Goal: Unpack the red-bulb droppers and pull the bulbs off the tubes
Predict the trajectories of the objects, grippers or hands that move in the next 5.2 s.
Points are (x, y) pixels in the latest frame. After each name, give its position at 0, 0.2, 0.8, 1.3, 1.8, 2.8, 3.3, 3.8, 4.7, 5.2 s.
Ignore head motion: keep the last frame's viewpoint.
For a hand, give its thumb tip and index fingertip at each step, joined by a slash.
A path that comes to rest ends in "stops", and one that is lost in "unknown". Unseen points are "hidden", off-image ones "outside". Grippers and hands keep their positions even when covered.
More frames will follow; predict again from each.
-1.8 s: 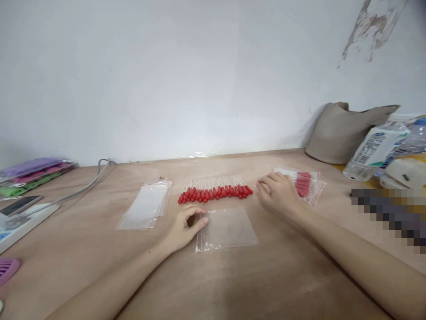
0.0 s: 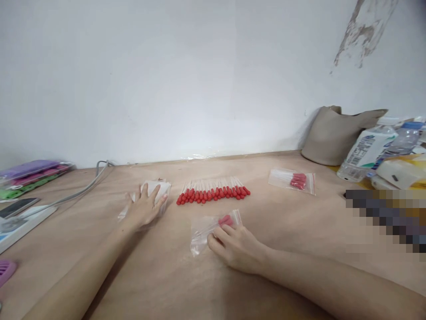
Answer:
small bunch of red-bulb droppers: hidden hidden hidden hidden hidden hidden hidden (216, 227) (239, 204) (218, 177)
left hand: (165, 196)/(160, 186) (187, 207)/(189, 198) (218, 253)/(228, 223) (216, 229)/(225, 220) (231, 223)/(234, 225) (217, 214)/(223, 214) (206, 236)/(213, 216) (208, 247)/(213, 216) (207, 248)/(216, 220) (208, 248)/(216, 220)
right hand: (216, 242)/(214, 242) (222, 229)/(224, 229) (233, 216)/(236, 225) (237, 229)/(234, 231) (240, 223)/(237, 228) (234, 220)/(227, 219) (228, 230)/(222, 213) (223, 230)/(224, 222) (247, 192)/(242, 189) (217, 178)/(213, 177)

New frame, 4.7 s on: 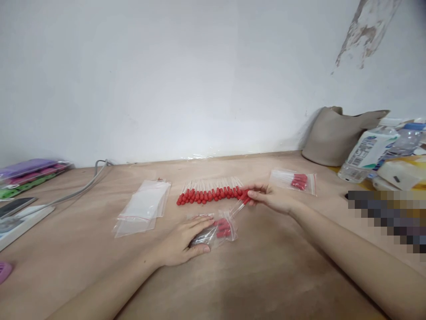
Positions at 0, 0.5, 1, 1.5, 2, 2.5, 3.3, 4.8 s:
clear zip bag for droppers: (212, 230) (212, 230) (213, 230) (213, 232) (215, 233) (215, 233) (209, 237) (205, 239)
small bunch of red-bulb droppers: (240, 204) (219, 178) (208, 188) hidden hidden hidden hidden hidden
small bunch of red-bulb droppers: (216, 232) (216, 232) (216, 232) (216, 232) (219, 232) (231, 222) (232, 174) hidden
left hand: (208, 250)/(217, 221) (209, 249)/(217, 221) (209, 250)/(217, 223) (210, 241)/(219, 223) (210, 244)/(218, 222) (209, 244)/(218, 221) (206, 255)/(209, 238) (214, 253)/(221, 222)
right hand: (248, 192)/(243, 189) (218, 179)/(214, 177) (205, 189)/(202, 184) (230, 230)/(227, 227) (231, 243)/(230, 228) (241, 225)/(241, 215) (233, 176)/(231, 174) (224, 221)/(220, 217)

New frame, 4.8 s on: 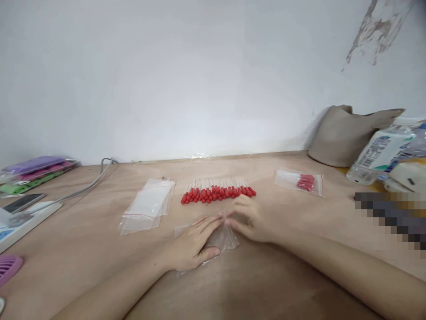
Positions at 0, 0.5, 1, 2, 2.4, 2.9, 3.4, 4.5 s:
clear zip bag for droppers: (210, 238) (210, 239) (205, 233) (146, 205) (148, 201) stops
clear zip bag for droppers: (299, 181) (299, 181) (299, 179) (220, 230) (225, 229) (228, 227) (228, 233) (226, 235)
left hand: (219, 253)/(225, 222) (212, 235)/(220, 224) (204, 226)/(200, 214) (157, 192)/(144, 183) (212, 226)/(213, 214) (210, 239)/(212, 240) (231, 239)/(240, 235) (240, 226)/(241, 231)
right hand: (229, 221)/(225, 216) (254, 205)/(250, 205) (289, 184)/(290, 186) (218, 241)/(219, 242) (243, 206)/(251, 215) (242, 211)/(250, 226) (244, 213)/(239, 216) (247, 232)/(247, 234)

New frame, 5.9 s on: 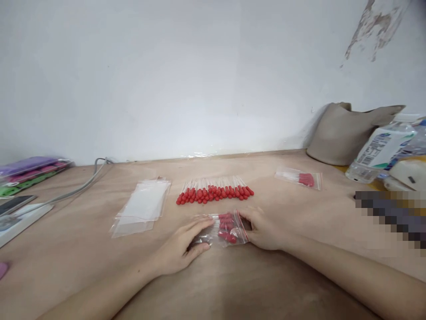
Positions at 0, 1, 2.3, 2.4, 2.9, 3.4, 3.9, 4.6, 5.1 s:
small bunch of red-bulb droppers: hidden (224, 226) (246, 202) (252, 192) (232, 177) (239, 188) hidden hidden hidden
right hand: (232, 231)/(236, 227) (231, 233)/(234, 228) (255, 192)/(253, 193) (262, 184)/(258, 184) (232, 178)/(226, 176) (238, 195)/(237, 194) (237, 235)/(228, 230) (234, 231)/(232, 230) (239, 231)/(235, 227)

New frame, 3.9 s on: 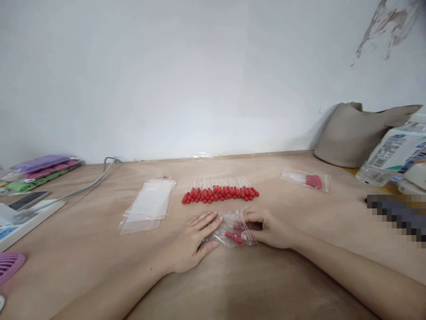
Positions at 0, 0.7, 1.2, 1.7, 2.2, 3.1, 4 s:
small bunch of red-bulb droppers: (228, 235) (227, 228) (231, 229) (242, 219) (264, 193) (241, 188) hidden
red-bulb dropper: hidden hidden hidden (236, 231) (236, 231) (236, 231) (248, 229)
left hand: (217, 244)/(223, 219) (215, 245)/(222, 217) (208, 251)/(219, 223) (209, 249)/(221, 227) unknown
right hand: (243, 235)/(234, 230) (239, 231)/(237, 230) (244, 231)/(241, 228) (254, 215)/(250, 212) (279, 187)/(278, 188) (240, 196)/(239, 188) (252, 230)/(251, 230)

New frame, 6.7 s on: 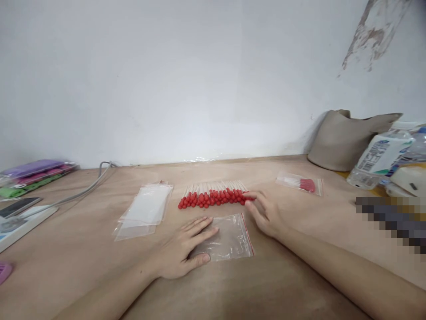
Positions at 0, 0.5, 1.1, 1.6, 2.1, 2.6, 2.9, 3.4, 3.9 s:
clear zip bag for droppers: (225, 237) (223, 244) (215, 249) (149, 205) (144, 209) stops
clear zip bag for droppers: (300, 183) (300, 183) (300, 187) (241, 200) (224, 264) (232, 242) (228, 233) stops
left hand: (208, 258)/(218, 230) (205, 257)/(215, 237) (203, 232)/(200, 235) (146, 199)/(146, 197) (192, 222)/(196, 222) (207, 240)/(214, 232) (207, 239)/(213, 239) (206, 237)/(216, 236) (206, 238)/(206, 238)
right hand: (246, 207)/(240, 199) (251, 226)/(247, 227) (283, 181)/(288, 183) (230, 208)/(231, 210) (234, 252)/(241, 262) (233, 267)/(217, 238) (230, 239)/(226, 232) (220, 234)/(216, 234) (220, 235)/(216, 234)

